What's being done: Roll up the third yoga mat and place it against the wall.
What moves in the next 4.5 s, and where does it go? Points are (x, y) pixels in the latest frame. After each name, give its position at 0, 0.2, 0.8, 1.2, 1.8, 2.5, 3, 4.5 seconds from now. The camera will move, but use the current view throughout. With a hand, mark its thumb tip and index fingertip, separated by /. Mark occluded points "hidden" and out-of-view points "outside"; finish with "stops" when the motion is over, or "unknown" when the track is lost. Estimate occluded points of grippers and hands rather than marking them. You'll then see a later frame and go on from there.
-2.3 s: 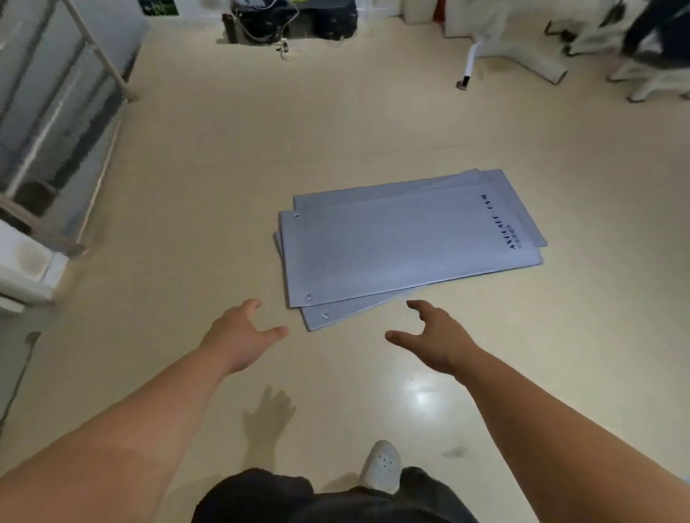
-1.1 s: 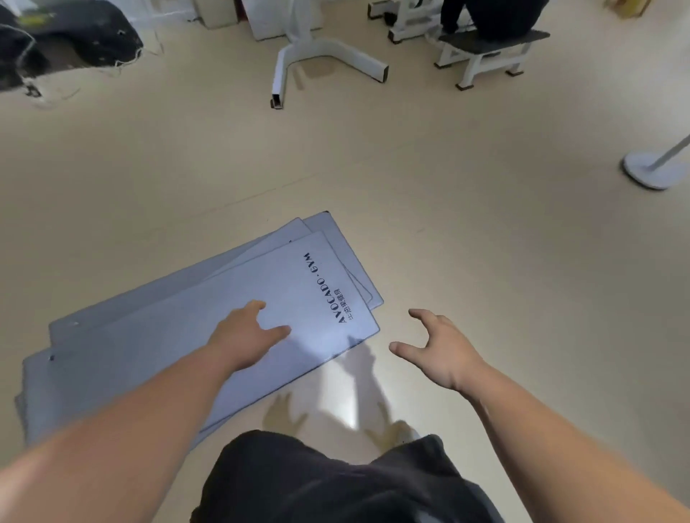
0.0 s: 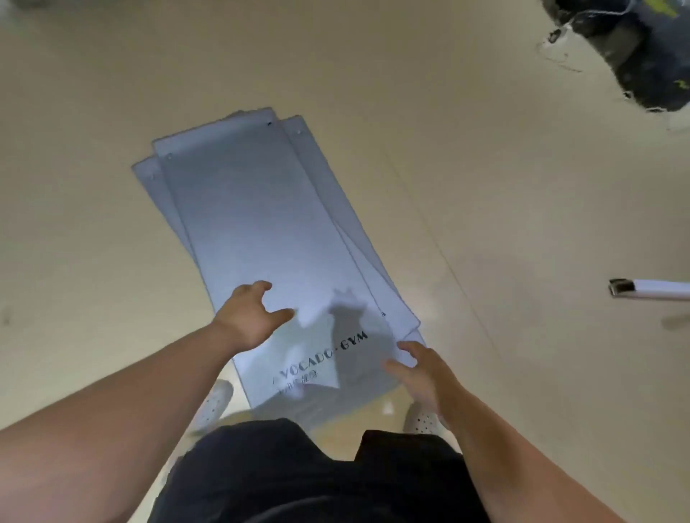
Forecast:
grey-blue yoga mat with black underside: (270, 243) (270, 243) (270, 243) (270, 243) (287, 282) (281, 274) (283, 283) (293, 305)
left hand: (292, 308)/(269, 283) (303, 384)/(271, 359) (303, 394)/(284, 381) (303, 384)/(290, 367) (309, 412)/(298, 387) (302, 395)/(303, 391) (292, 389)/(290, 393) (302, 397)/(297, 378)
right hand: (383, 357)/(400, 339) (399, 376)/(408, 356) (341, 384)/(345, 361) (349, 389)/(342, 366) (362, 370)/(336, 360) (350, 372)/(352, 373) (344, 371)/(340, 361) (349, 376)/(325, 366)

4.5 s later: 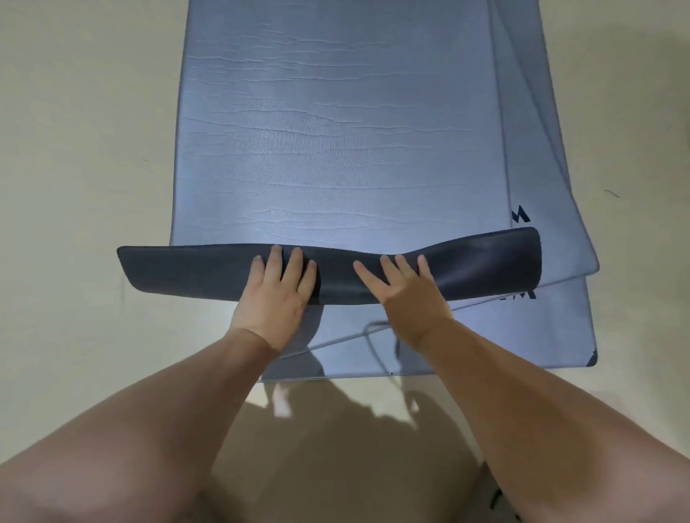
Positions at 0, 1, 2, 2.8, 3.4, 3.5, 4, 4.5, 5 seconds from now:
grey-blue yoga mat with black underside: (340, 167) (339, 177) (342, 163) (338, 165) (336, 164) (337, 164) (337, 149) (343, 134) (345, 176)
left hand: (295, 302)/(301, 259) (301, 294)/(304, 273) (310, 274)/(328, 234) (340, 339)/(317, 272) (351, 305)/(326, 215) (356, 293)/(328, 206) (343, 269)/(324, 200) (334, 231)/(327, 155) (354, 326)/(328, 240)
right hand: (408, 308)/(366, 263) (386, 298)/(361, 252) (390, 289)/(374, 237) (382, 286)/(364, 260) (370, 310)/(378, 245) (368, 297)/(383, 229) (395, 248)/(381, 181) (392, 220)/(370, 159) (393, 282)/(373, 225)

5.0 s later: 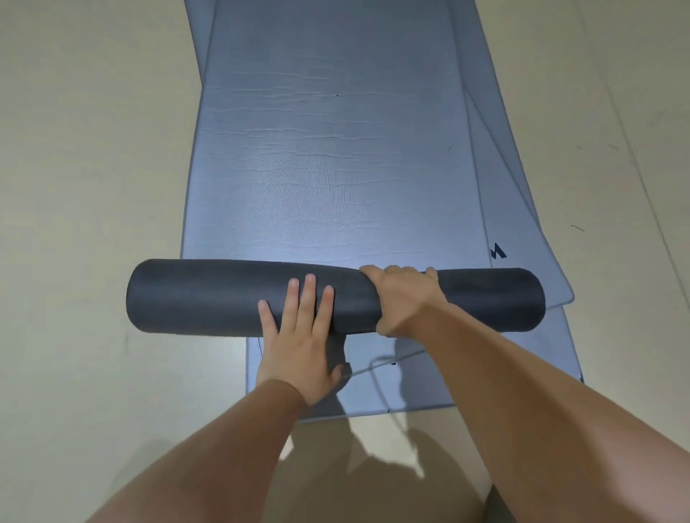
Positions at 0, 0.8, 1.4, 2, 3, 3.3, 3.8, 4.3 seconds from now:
grey-blue yoga mat with black underside: (335, 221) (333, 187) (338, 167) (338, 232) (336, 196) (338, 181) (341, 175) (344, 252)
left hand: (349, 365)/(321, 286) (341, 306)/(319, 240) (330, 249)/(317, 184) (343, 344)/(309, 268) (346, 293)/(318, 215) (328, 273)/(313, 193) (316, 232)/(320, 183) (326, 312)/(326, 263)
right hand: (383, 321)/(362, 268) (372, 292)/(378, 213) (388, 239)/(354, 177) (394, 334)/(346, 267) (350, 304)/(368, 216) (363, 262)/(363, 177) (375, 239)/(348, 178) (391, 310)/(351, 258)

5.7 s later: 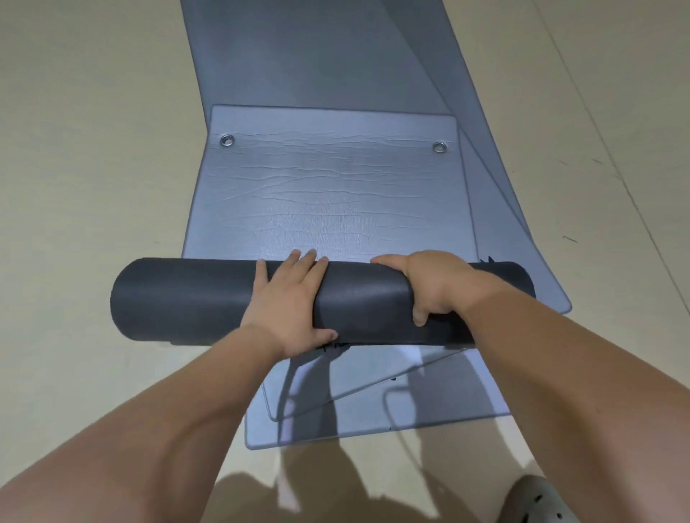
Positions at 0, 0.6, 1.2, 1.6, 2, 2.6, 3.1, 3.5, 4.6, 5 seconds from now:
grey-blue yoga mat with black underside: (329, 270) (322, 256) (327, 223) (330, 209) (331, 215) (338, 284) (335, 262) (334, 235) (338, 238) (339, 304)
left hand: (339, 332)/(324, 254) (334, 323)/(326, 227) (337, 298)/(314, 215) (335, 260)/(320, 180) (322, 258)/(322, 205) (337, 326)/(331, 280) (331, 321)/(317, 260) (351, 287)/(316, 202) (316, 267)/(325, 209) (317, 340)/(323, 273)
right hand: (421, 323)/(373, 258) (355, 339)/(346, 254) (368, 279)/(347, 199) (366, 256)/(354, 177) (367, 253)/(351, 193) (370, 327)/(361, 255) (337, 316)/(362, 217) (344, 296)/(367, 225) (377, 272)/(363, 202) (372, 335)/(364, 258)

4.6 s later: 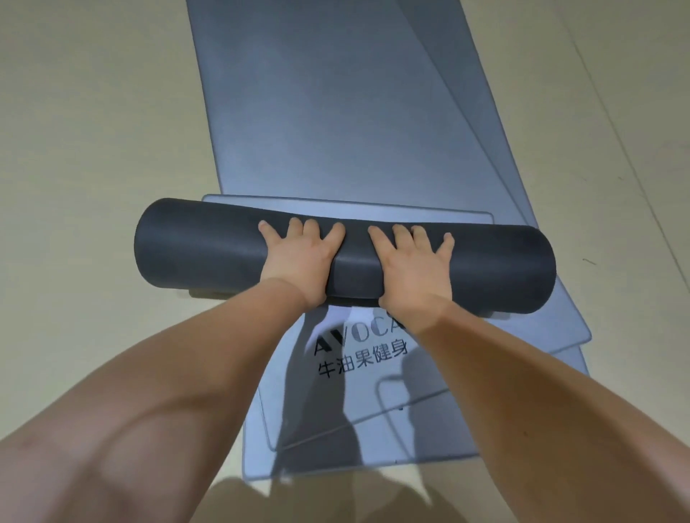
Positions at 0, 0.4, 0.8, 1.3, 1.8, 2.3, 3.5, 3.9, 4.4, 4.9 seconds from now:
grey-blue yoga mat with black underside: (347, 260) (347, 333) (343, 295) (349, 270) (345, 274) (326, 339) hidden hidden hidden hidden
left hand: (323, 290)/(334, 229) (322, 372)/(331, 299) (327, 321)/(340, 225) (342, 336)/(328, 227) (345, 317)/(326, 249) (324, 331)/(286, 276) unknown
right hand: (387, 297)/(375, 222) (382, 368)/(375, 285) (365, 357)/(376, 245) (378, 315)/(360, 210) (378, 303)/(366, 227) (321, 361)/(357, 311) unknown

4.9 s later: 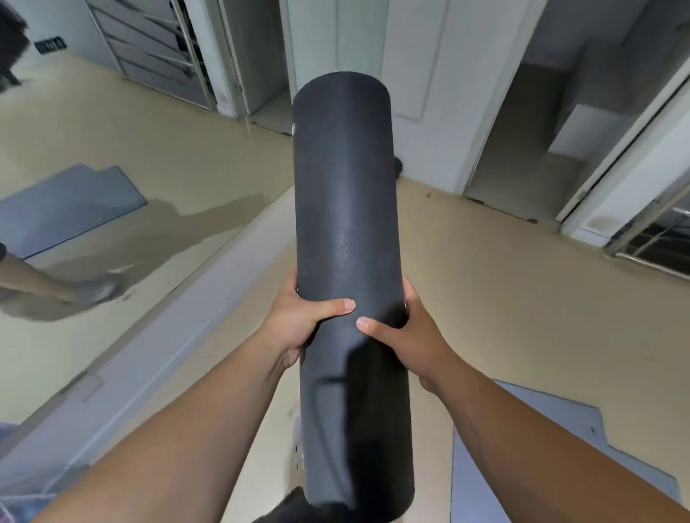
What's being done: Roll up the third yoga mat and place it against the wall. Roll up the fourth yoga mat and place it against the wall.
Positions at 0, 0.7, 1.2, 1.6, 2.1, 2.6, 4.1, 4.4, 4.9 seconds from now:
grey-blue yoga mat with black underside: (351, 297) (407, 115) (417, 97) (415, 129) (408, 186) (400, 198) (395, 192) stops
left hand: (357, 310)/(331, 272) (412, 106)/(395, 99) (418, 88)/(407, 84) (416, 124)/(408, 121) (409, 180)/(402, 182) (397, 194)/(393, 195) (411, 137)/(403, 140) (438, 102)/(431, 102) (462, 107)/(463, 111)
right hand: (356, 322)/(380, 270) (409, 114)/(430, 96) (418, 90)/(434, 83) (416, 126)/(428, 123) (408, 180)/(419, 187) (397, 193)/(413, 197) (435, 139)/(440, 150) (464, 95)/(468, 107) (478, 104)/(493, 121)

